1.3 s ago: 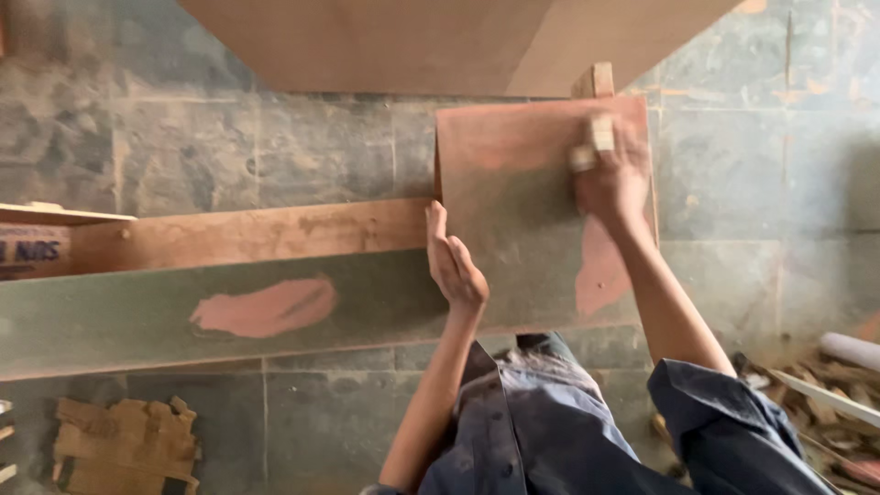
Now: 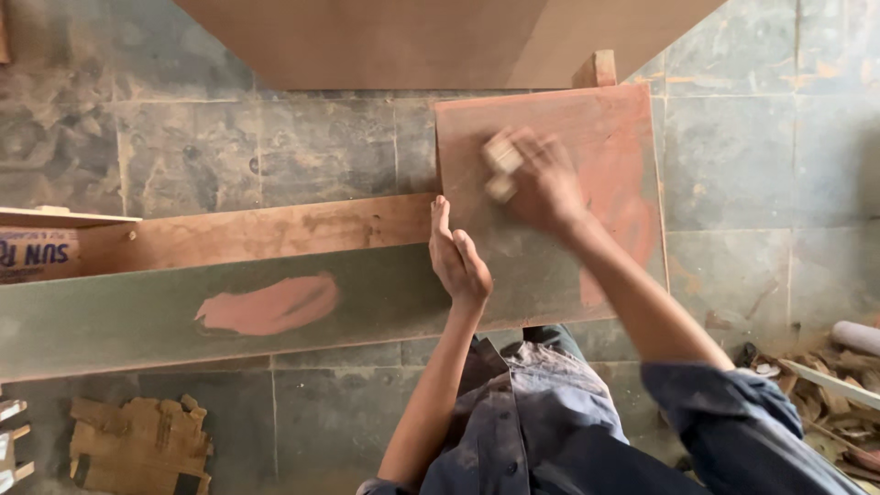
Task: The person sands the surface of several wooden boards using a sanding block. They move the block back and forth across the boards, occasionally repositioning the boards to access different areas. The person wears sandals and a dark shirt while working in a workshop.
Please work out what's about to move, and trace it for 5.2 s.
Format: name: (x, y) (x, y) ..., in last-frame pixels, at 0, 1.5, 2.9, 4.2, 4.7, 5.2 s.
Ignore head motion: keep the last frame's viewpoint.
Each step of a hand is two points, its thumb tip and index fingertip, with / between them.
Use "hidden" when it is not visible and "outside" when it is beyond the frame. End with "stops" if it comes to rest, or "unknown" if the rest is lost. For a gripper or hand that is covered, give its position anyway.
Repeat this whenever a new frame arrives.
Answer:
small dark sandpaper piece: (506, 165) (504, 158) (550, 215) (550, 118) (537, 97) (530, 107)
left hand: (459, 230)/(445, 201) (441, 222)/(434, 201) (593, 255)/(566, 205) (594, 160)/(560, 122) (582, 141)/(546, 103) (556, 141)/(529, 104)
right hand: (497, 176)/(493, 145) (491, 168)/(503, 130) (622, 243)/(622, 229) unknown

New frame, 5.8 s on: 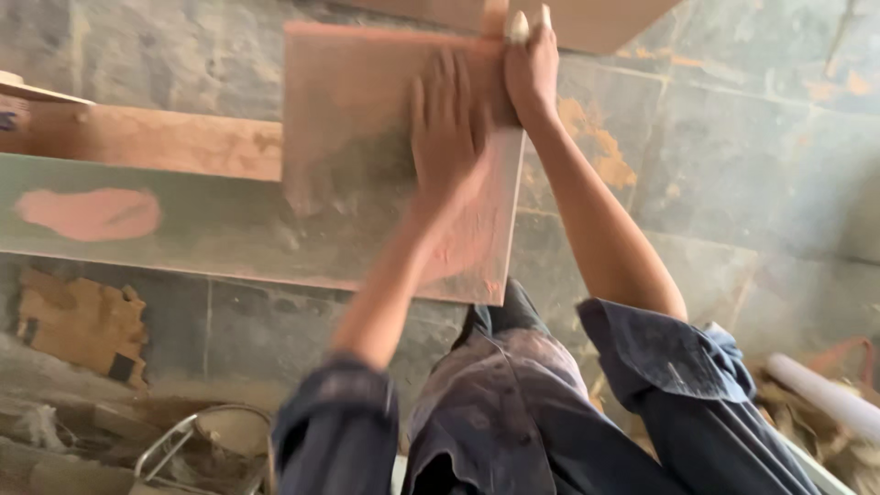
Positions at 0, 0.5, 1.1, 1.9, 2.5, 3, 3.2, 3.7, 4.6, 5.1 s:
small dark sandpaper piece: (447, 69) (479, 46) (483, 116) (481, 194) (466, 202) (433, 182) (469, 200) (371, 203) (421, 207) (435, 208)
left hand: (488, 128)/(462, 80) (517, 106)/(489, 57) (531, 157)/(492, 105) (502, 232)/(466, 185) (489, 251)/(464, 195) (462, 215)/(460, 178) (461, 230)/(462, 186) (409, 235)/(405, 196) (499, 250)/(451, 207) (473, 228)/(436, 184)
right hand: (524, 43)/(543, 12) (554, 67)/(560, 51) (599, 255)/(588, 241) (572, 249)/(556, 234) (515, 188)/(514, 170) (519, 205)/(511, 172) (523, 215)/(515, 171) (517, 213)/(513, 180) (585, 193)/(582, 175) (553, 210)/(546, 197)

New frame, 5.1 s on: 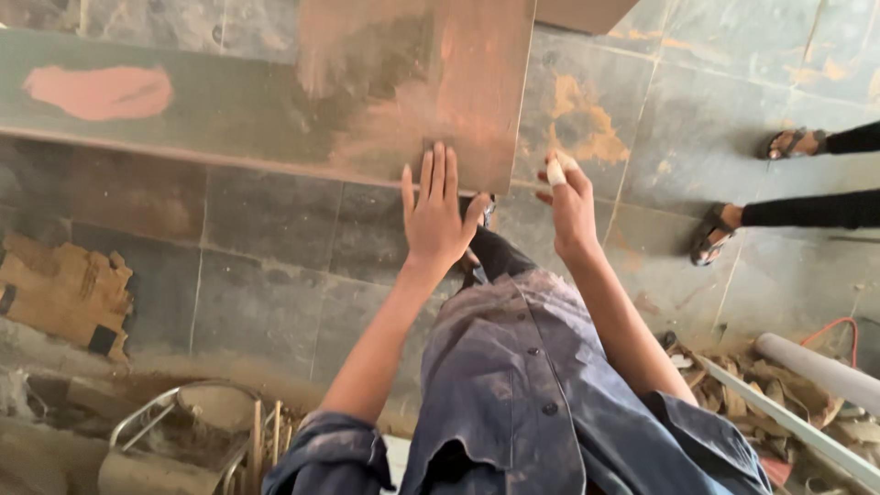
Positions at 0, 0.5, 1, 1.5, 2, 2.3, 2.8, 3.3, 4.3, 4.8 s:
small dark sandpaper piece: (437, 151) (401, 114) (481, 149) (425, 114) (363, 86) (473, 138) (441, 157) (504, 29) (512, 12) (520, 11)
left hand: (475, 172)/(439, 126) (474, 159)/(422, 121) (489, 187)/(469, 136) (471, 159)/(447, 113) (438, 122)/(401, 84) (513, 185)/(481, 142) (478, 188)/(447, 142) (525, 70)/(493, 6) (534, 75)/(524, 15) (533, 69)/(513, 7)
right hand: (552, 160)/(544, 151) (560, 158)/(551, 150) (557, 162)/(546, 158) (559, 162)/(548, 156) (559, 163)/(550, 156) (570, 168)/(562, 157) (580, 179)/(570, 171) (593, 162)/(585, 150) (495, 155)/(520, 139) (499, 151)/(524, 137)

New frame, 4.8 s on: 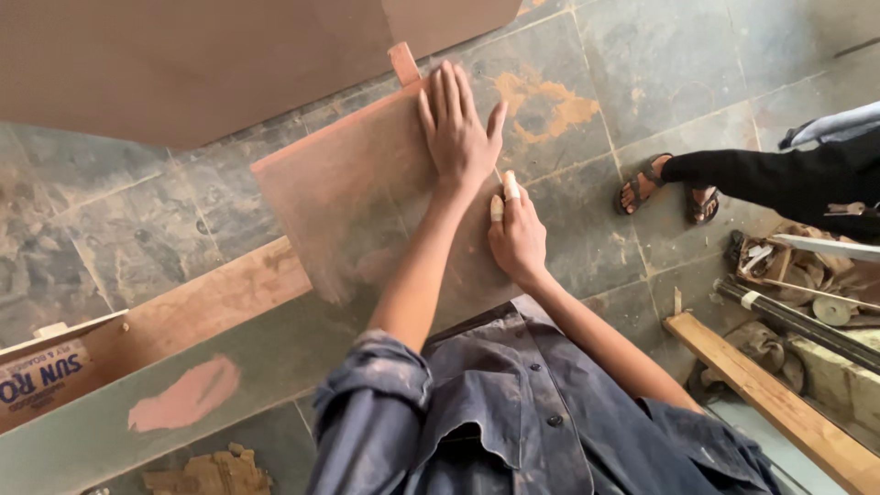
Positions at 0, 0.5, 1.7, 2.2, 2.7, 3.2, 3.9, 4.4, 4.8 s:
small dark sandpaper piece: (444, 80) (421, 79) (398, 123) (399, 91) (381, 50) (398, 78) (390, 38) (354, 216) (342, 238)
left hand: (484, 117)/(435, 80) (472, 100)/(425, 65) (446, 156)/(407, 118) (438, 122)/(404, 80) (422, 75)/(386, 32) (439, 100)/(405, 60) (439, 61)/(395, 22) (405, 223)/(360, 199) (394, 248)/(343, 225)
right hand: (498, 200)/(510, 173) (494, 198)/(506, 172) (451, 188)/(463, 172) (453, 175)/(456, 176) (443, 157)/(440, 162) (459, 150)/(453, 154) (482, 144)/(474, 154) (506, 145)/(498, 152) (524, 138)/(516, 155)

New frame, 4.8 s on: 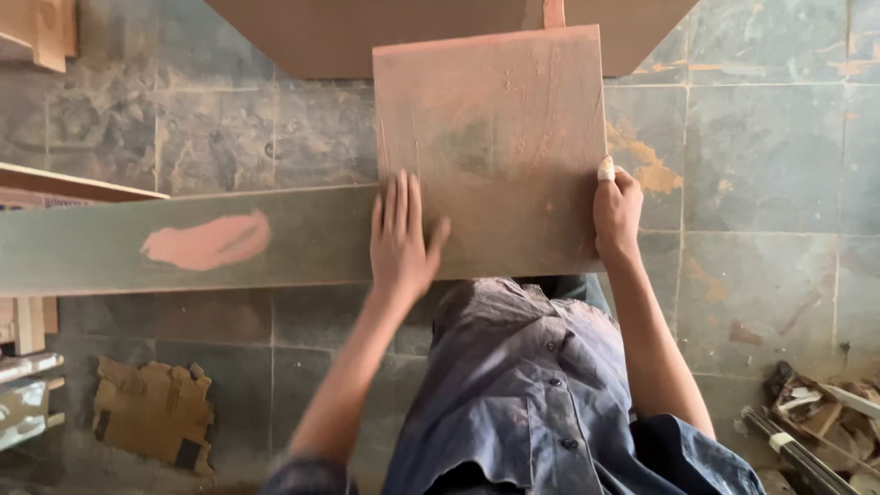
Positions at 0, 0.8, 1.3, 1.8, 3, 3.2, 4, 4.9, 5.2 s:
small dark sandpaper piece: (400, 184) (414, 216) (434, 218) (398, 202) (386, 180) (385, 179) (364, 220) (502, 232) (593, 199)
left hand: (443, 215)/(407, 172) (458, 245)/(421, 204) (475, 250)/(436, 206) (443, 245)/(406, 191) (431, 220)/(393, 169) (432, 219)/(393, 169) (415, 258)/(378, 209) (508, 264)/(510, 227) (600, 243)/(602, 190)
right hand: (608, 164)/(592, 180) (636, 149)/(628, 166) (623, 139)/(621, 154) (577, 124)/(577, 131) (566, 109)/(569, 117) (565, 111)/(567, 119) (597, 128)/(599, 140) (663, 230)/(678, 214) (719, 320)/(732, 303)

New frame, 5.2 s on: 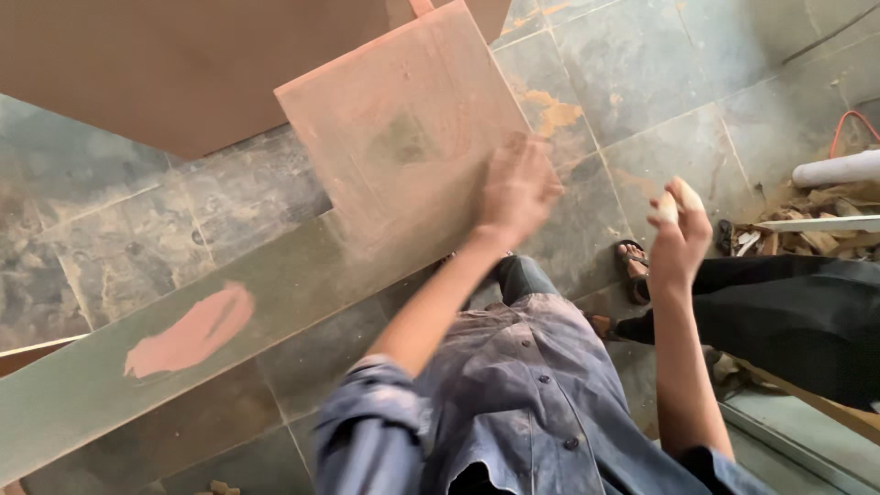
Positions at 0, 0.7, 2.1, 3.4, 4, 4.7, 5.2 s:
small dark sandpaper piece: (523, 151) (271, 238) (437, 160) (467, 201) (427, 167) (260, 306) (236, 323)
left hand: (546, 186)/(527, 140) (330, 218)/(279, 213) (465, 186)/(436, 150) (457, 227)/(455, 209) (374, 310)/(363, 300) (223, 303)/(194, 286) (204, 327)/(193, 301)
right hand: (668, 205)/(671, 186) (593, 228)/(589, 208) (570, 254)/(568, 232) (464, 206)/(457, 176) (416, 174)/(408, 144) (283, 320)/(264, 286) (271, 333)/(258, 301)

